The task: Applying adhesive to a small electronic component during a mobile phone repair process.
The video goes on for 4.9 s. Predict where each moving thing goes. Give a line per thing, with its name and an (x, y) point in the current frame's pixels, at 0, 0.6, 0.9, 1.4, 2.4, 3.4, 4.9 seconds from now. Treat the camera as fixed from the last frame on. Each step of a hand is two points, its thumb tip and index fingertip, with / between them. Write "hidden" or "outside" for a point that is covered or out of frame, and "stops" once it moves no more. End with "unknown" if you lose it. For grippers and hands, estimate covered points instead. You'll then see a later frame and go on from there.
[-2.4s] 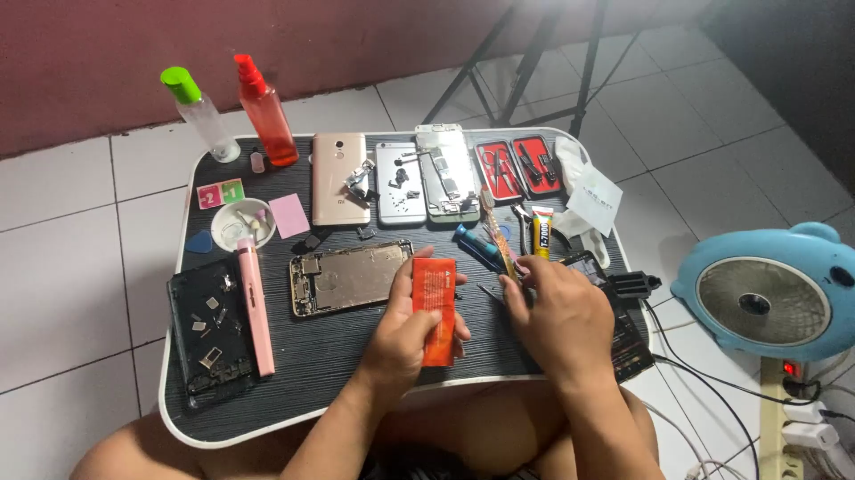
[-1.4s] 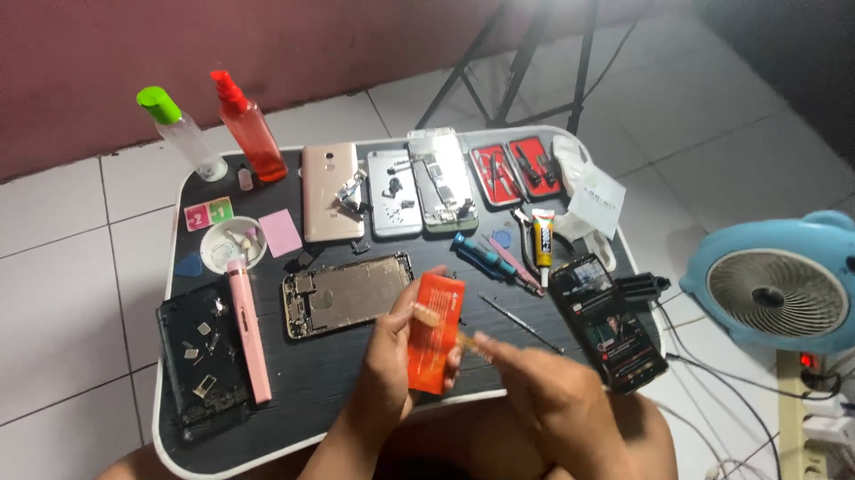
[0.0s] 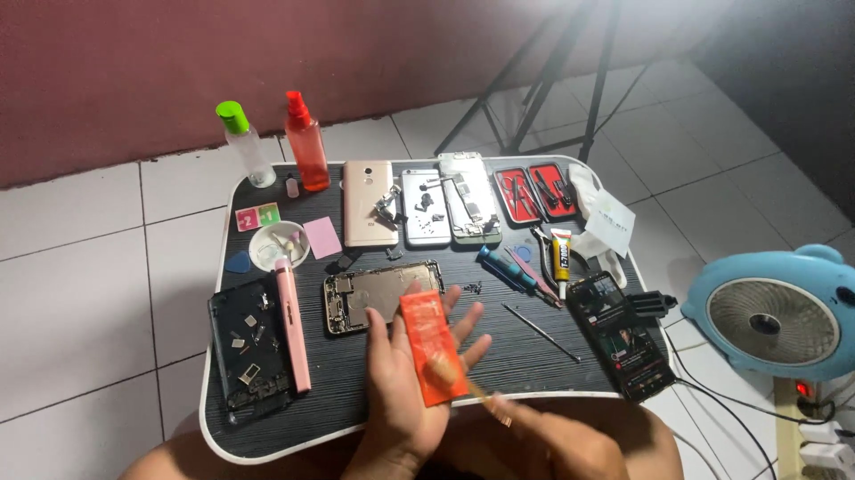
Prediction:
orange phone battery: (433, 348) (415, 351) (426, 326) (450, 342) stops
orange toothbrush: (481, 395) (488, 400) (540, 276) (535, 260) (527, 259) stops
left hand: (367, 315)/(422, 279) (386, 320)/(397, 284) (409, 340)/(415, 315) (431, 345)/(433, 314) (433, 349)/(440, 328) (435, 339)/(436, 324) (433, 336)/(433, 324)
right hand: (510, 453)/(497, 405) (517, 401)/(527, 428) (581, 323)/(576, 293) (548, 298)/(552, 278) (513, 316)/(501, 295) (499, 310)/(493, 285) (493, 298)/(480, 277)

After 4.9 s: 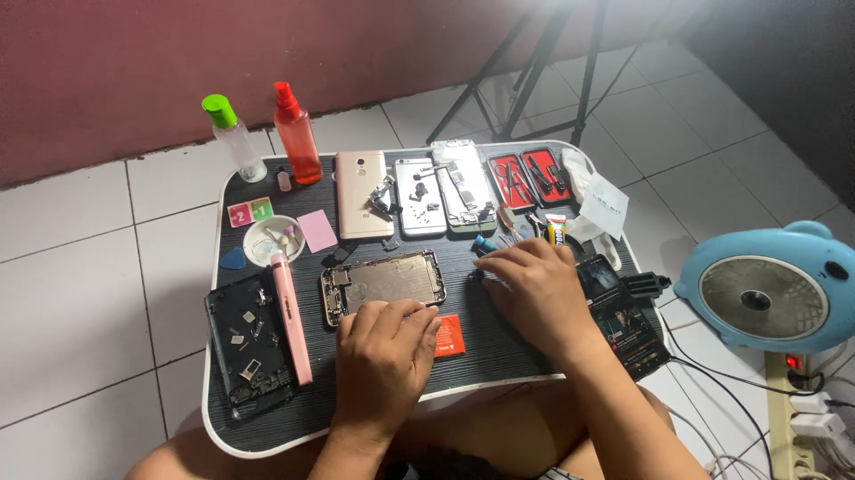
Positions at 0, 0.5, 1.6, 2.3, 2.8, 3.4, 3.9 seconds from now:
left hand: (435, 322)/(435, 310) (436, 323)/(435, 311) (484, 308)/(472, 276) (532, 284)/(545, 263) (551, 294)/(561, 261) (595, 181)/(565, 178) (601, 223)/(583, 199)
right hand: (493, 284)/(480, 263) (485, 287)/(476, 275) (534, 273)/(522, 264) (527, 282)/(508, 272) (538, 278)/(524, 271) (586, 288)/(570, 275) (662, 290)/(651, 284)

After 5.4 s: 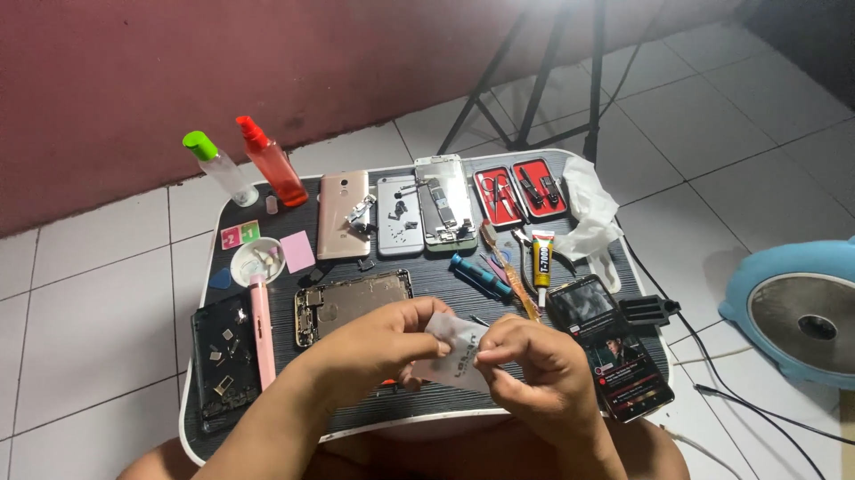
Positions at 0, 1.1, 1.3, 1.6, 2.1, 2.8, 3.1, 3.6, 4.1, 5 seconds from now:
small translucent plastic bag: (454, 352) (460, 331) (465, 308) (449, 314) (430, 305) (409, 310) (432, 330) (436, 347) (446, 369) (453, 353)
left hand: (439, 349)/(455, 334) (427, 310)/(439, 314) (468, 371)/(460, 303) (470, 340)/(474, 296) (447, 333)/(459, 310) (447, 341)/(453, 333) (438, 344)/(436, 289) (439, 371)/(437, 317) (442, 349)/(436, 342) (450, 333)/(449, 320)
right hand: (492, 384)/(486, 370) (498, 367)/(497, 351) (502, 348)/(506, 344) (483, 358)/(487, 350) (525, 345)/(520, 327) (476, 321)/(464, 317) (466, 328)/(457, 320) (488, 347)/(469, 330) (486, 352)/(483, 347) (481, 333)/(476, 320)

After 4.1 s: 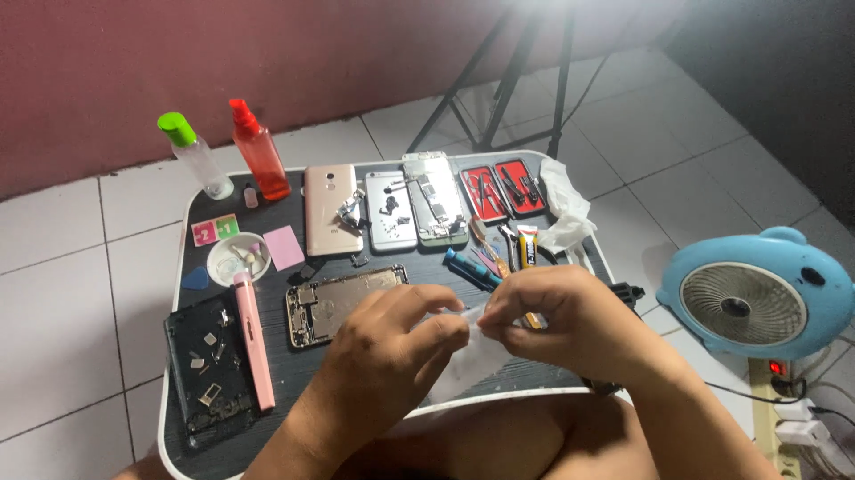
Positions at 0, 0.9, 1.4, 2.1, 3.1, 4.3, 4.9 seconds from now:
small translucent plastic bag: (465, 357) (469, 342) (457, 317) (433, 313) (381, 285) (390, 292) (402, 303)
left hand: (453, 340)/(453, 332) (460, 324)/(461, 311) (489, 330)/(432, 253) (468, 314)/(434, 277) (400, 296)/(372, 251) (413, 309)/(382, 257) (425, 312)/(396, 265)
right hand: (495, 341)/(494, 336) (489, 324)/(485, 311) (472, 311)/(472, 285) (457, 309)/(457, 289) (447, 303)/(445, 280) (431, 266)/(428, 264) (426, 286)/(414, 295)

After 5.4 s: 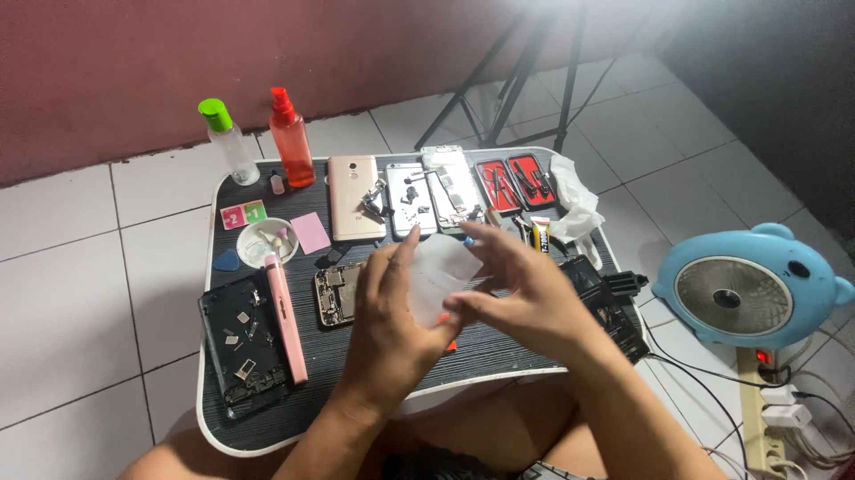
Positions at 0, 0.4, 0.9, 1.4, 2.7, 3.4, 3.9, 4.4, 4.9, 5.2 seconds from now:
orange phone battery: (450, 345) (450, 345) (450, 345) (450, 345) (442, 326) (448, 313) stops
small translucent plastic bag: (441, 276) (459, 321) (466, 323) (464, 332) (557, 197) stops
small phone flex cable component: (373, 200) (373, 200) (373, 200) (373, 200) (373, 200) (373, 200) (373, 200) (373, 200) (395, 226) (412, 245)
left hand: (463, 312)/(417, 228) (450, 296)/(447, 278) (451, 293)/(451, 271) (454, 314)/(454, 288) (457, 399)/(438, 346) (434, 433)/(412, 378) (381, 370)/(385, 362) (384, 272)/(382, 244) (368, 204)/(369, 187) (395, 253)/(408, 257)
right hand: (453, 305)/(452, 228) (475, 298)/(463, 279) (509, 313)/(481, 301) (480, 308)/(479, 282) (463, 348)/(471, 336) (469, 338)/(474, 328) (509, 348)/(483, 316) (500, 344)/(484, 334) (492, 340)/(481, 329) (513, 322)/(498, 286)

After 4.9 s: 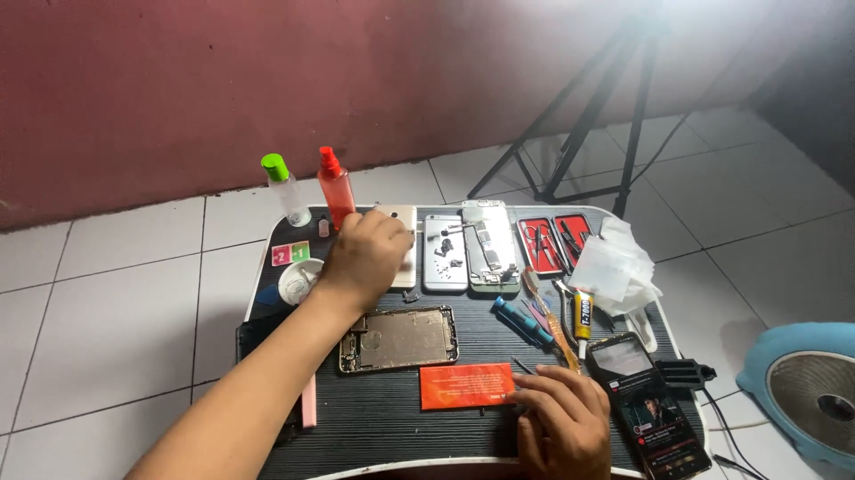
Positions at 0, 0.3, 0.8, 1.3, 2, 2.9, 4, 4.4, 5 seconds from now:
small phone flex cable component: (428, 290) (442, 310) (455, 378) (453, 388) (461, 385) (462, 396) (464, 381) (461, 377) (469, 389)
left hand: (405, 257)/(407, 241) (422, 320)/(436, 323) (449, 384)/(455, 386) (441, 377)/(449, 385) (452, 388)/(487, 373) (433, 383)/(474, 392) (446, 386)/(484, 361) stops
right hand: (522, 416)/(512, 404) (546, 406)/(532, 363) (482, 406)/(481, 402) (480, 417)/(480, 411) (487, 426)/(489, 383) (481, 433)/(469, 387) (463, 418)/(464, 409) (463, 412)/(465, 393) (460, 420)/(466, 404)

